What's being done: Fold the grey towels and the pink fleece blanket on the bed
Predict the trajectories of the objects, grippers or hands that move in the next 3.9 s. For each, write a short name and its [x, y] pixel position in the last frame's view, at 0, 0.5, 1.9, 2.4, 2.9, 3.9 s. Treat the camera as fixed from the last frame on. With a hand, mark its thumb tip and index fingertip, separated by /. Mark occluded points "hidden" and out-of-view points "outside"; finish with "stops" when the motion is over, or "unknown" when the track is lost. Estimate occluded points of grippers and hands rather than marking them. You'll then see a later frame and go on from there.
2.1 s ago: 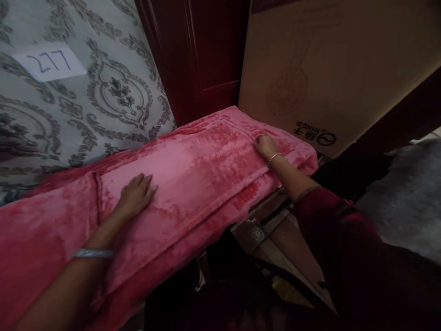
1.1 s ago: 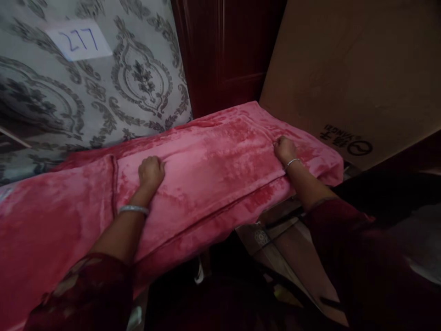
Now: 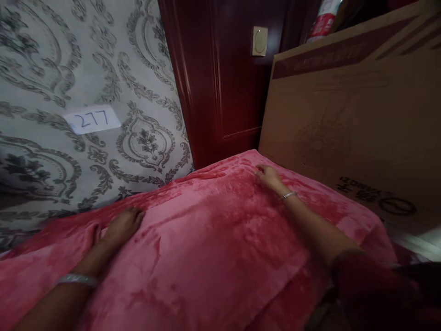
pink fleece blanket: [162, 267] [152, 268] [175, 248] [172, 249] [153, 257] [145, 266]
left hand: [144, 212]/[144, 216] [138, 212]/[138, 216] [136, 213]/[137, 215] [141, 210]/[141, 216] [212, 253]/[215, 231] [243, 317]/[250, 277]
right hand: [255, 173]/[254, 169] [244, 167]/[241, 167] [242, 167]/[245, 172] unknown

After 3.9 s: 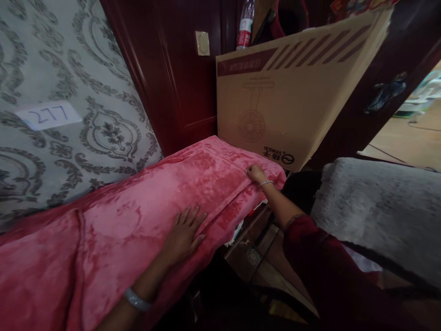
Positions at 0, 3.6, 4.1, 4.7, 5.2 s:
pink fleece blanket: [131, 234] [122, 254] [115, 253] [99, 269] [90, 271]
left hand: [202, 235]/[206, 215] [83, 268]/[75, 254] unknown
right hand: [247, 171]/[246, 172] [250, 177]/[251, 180] [244, 173]/[255, 178] [217, 169]/[215, 165] [193, 228]/[181, 225]

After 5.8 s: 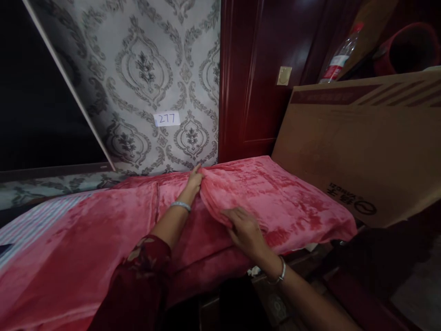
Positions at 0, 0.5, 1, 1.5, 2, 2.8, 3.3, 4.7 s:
pink fleece blanket: [165, 230] [154, 236] [153, 234] [153, 234] [159, 230] [163, 226] [161, 227] [159, 229]
left hand: [205, 177]/[200, 165] [181, 194]/[178, 184] [177, 193]/[174, 185] [174, 187]/[173, 182] [196, 213]/[195, 201] [205, 227]/[207, 210] [205, 233]/[207, 215] [184, 275]/[186, 267]
right hand: [229, 226]/[216, 218] [188, 252]/[180, 247] [180, 254]/[173, 250] [181, 257]/[174, 255] [221, 261]/[213, 256] [249, 247]/[243, 243] [251, 250]/[244, 245] [233, 246]/[227, 240]

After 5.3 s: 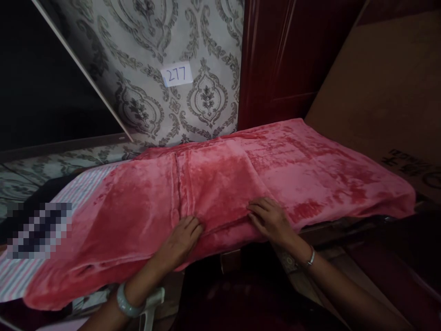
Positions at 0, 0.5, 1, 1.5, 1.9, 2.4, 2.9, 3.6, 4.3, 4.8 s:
left hand: [198, 234]/[206, 233] [183, 201]/[184, 203] [188, 146]/[188, 152] [196, 149]/[190, 144] [203, 158]/[194, 153] [207, 161]/[197, 154] [208, 161]/[197, 154] [210, 185]/[203, 172] [221, 210]/[216, 190] [223, 215]/[218, 195]
right hand: [251, 212]/[244, 209] [207, 241]/[193, 224] [207, 242]/[192, 222] [208, 232]/[195, 214] [216, 149]/[217, 139] [222, 154]/[225, 149] [225, 153]/[227, 148] [224, 172]/[225, 162] [224, 202]/[221, 187] [259, 195]/[259, 182]

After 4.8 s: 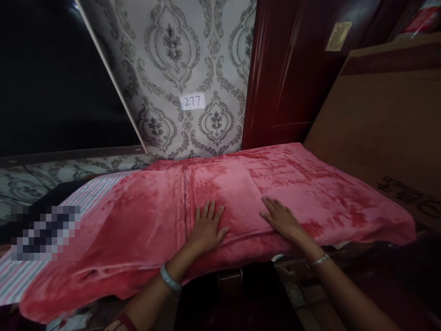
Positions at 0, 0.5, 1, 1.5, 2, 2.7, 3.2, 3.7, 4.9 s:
pink fleece blanket: [187, 210] [187, 210] [187, 210] [187, 210] [187, 210] [187, 208] [184, 215] [176, 217] [149, 218]
left hand: [226, 229]/[222, 208] [204, 180]/[202, 171] [207, 182]/[203, 175] [190, 173]/[183, 169] [195, 179]/[191, 172] [223, 233]/[217, 213] [221, 249]/[217, 222] [210, 243]/[203, 212] [90, 233]/[97, 231]
right hand: [262, 211]/[262, 199] [217, 178]/[216, 168] [218, 177]/[219, 171] [218, 178]/[218, 171] [218, 177]/[219, 171] [256, 196]/[257, 184] [270, 207]/[256, 192] [226, 165]/[226, 148] [190, 207]/[192, 202]

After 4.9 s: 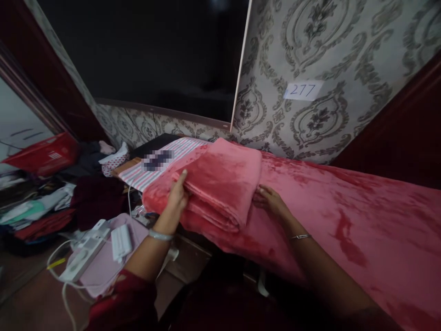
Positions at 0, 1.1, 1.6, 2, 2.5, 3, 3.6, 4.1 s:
pink fleece blanket: [222, 180] [218, 180] [215, 186] [220, 180] [213, 185] [216, 188] [219, 184] [220, 183]
right hand: [256, 190]/[257, 186] [217, 201]/[217, 179] [215, 164]/[217, 146] [230, 153]/[232, 135] [218, 166]/[217, 149] [212, 174]/[211, 162] [196, 186]/[189, 168] [182, 190]/[178, 177]

